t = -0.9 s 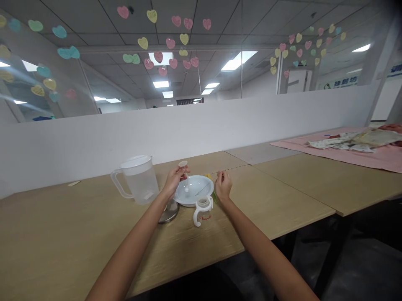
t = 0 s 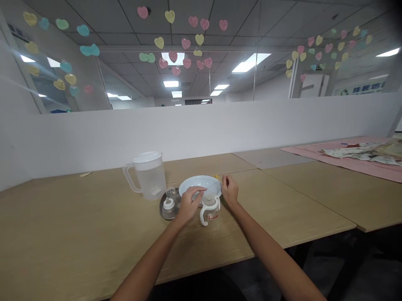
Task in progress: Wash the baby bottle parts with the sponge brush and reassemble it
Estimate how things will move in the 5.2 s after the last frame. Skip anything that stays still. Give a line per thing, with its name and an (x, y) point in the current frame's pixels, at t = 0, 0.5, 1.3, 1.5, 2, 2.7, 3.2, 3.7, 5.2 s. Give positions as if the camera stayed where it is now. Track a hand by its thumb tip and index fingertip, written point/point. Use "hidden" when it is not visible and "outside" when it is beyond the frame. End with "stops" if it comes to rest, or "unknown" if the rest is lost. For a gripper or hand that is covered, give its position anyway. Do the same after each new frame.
white bottle screw ring: (168, 204) (170, 203) (172, 203) (173, 203) (172, 194) (213, 172) (220, 181) (222, 181) (224, 179)
translucent bottle nipple: (209, 196) (214, 201) (214, 201) (214, 201) (214, 201) (214, 201) (214, 201) hidden (227, 173)
left hand: (202, 191)/(206, 191) (166, 199)/(169, 197) (172, 199)/(173, 197) (173, 200)/(175, 196) (169, 189)/(167, 193) (211, 173)/(210, 173) (219, 182)/(220, 183) (222, 190)/(221, 192) (196, 201)/(199, 202)
right hand: (224, 177)/(222, 181) (223, 180)/(222, 182) (224, 180)/(222, 182) (224, 180)/(222, 182) (224, 180)/(223, 182) (215, 181)/(221, 167) (216, 183)/(215, 176) (217, 187)/(219, 177) (219, 177)/(222, 175)

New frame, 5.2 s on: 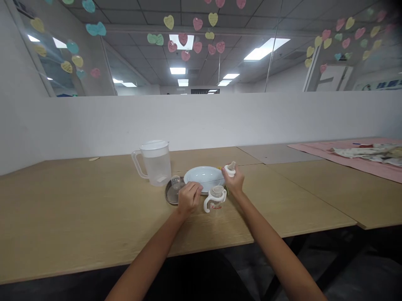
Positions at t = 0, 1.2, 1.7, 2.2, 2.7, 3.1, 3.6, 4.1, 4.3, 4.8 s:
white bottle screw ring: (230, 171) (215, 189) stops
translucent bottle nipple: (232, 165) (215, 183) stops
left hand: (200, 190)/(204, 191) (207, 197)/(209, 190) (211, 199)/(211, 187) (211, 199)/(212, 188) (209, 199)/(211, 187) (210, 199)/(211, 187) (210, 199)/(211, 187) (210, 198)/(211, 187) (210, 198)/(211, 186) (207, 198)/(210, 184)
right hand: (224, 168)/(227, 167) (215, 191)/(213, 184) (217, 188)/(211, 182) (220, 185)/(215, 181) (221, 185)/(219, 186) (229, 182)/(225, 185) (220, 184)/(220, 186) (229, 175)/(227, 184) (232, 174)/(230, 183) (217, 187)/(214, 183)

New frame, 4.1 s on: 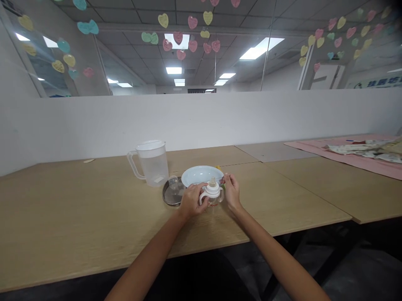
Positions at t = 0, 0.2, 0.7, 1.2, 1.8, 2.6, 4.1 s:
left hand: (207, 198)/(208, 186) (208, 197)/(208, 186) (204, 197)/(207, 183) (205, 198)/(208, 184) (216, 206)/(208, 184) stops
right hand: (226, 174)/(224, 183) (230, 173)/(228, 182) (215, 186)/(211, 182) (216, 186)/(210, 184) (211, 190)/(207, 183) (218, 190)/(213, 183) (220, 188)/(217, 180)

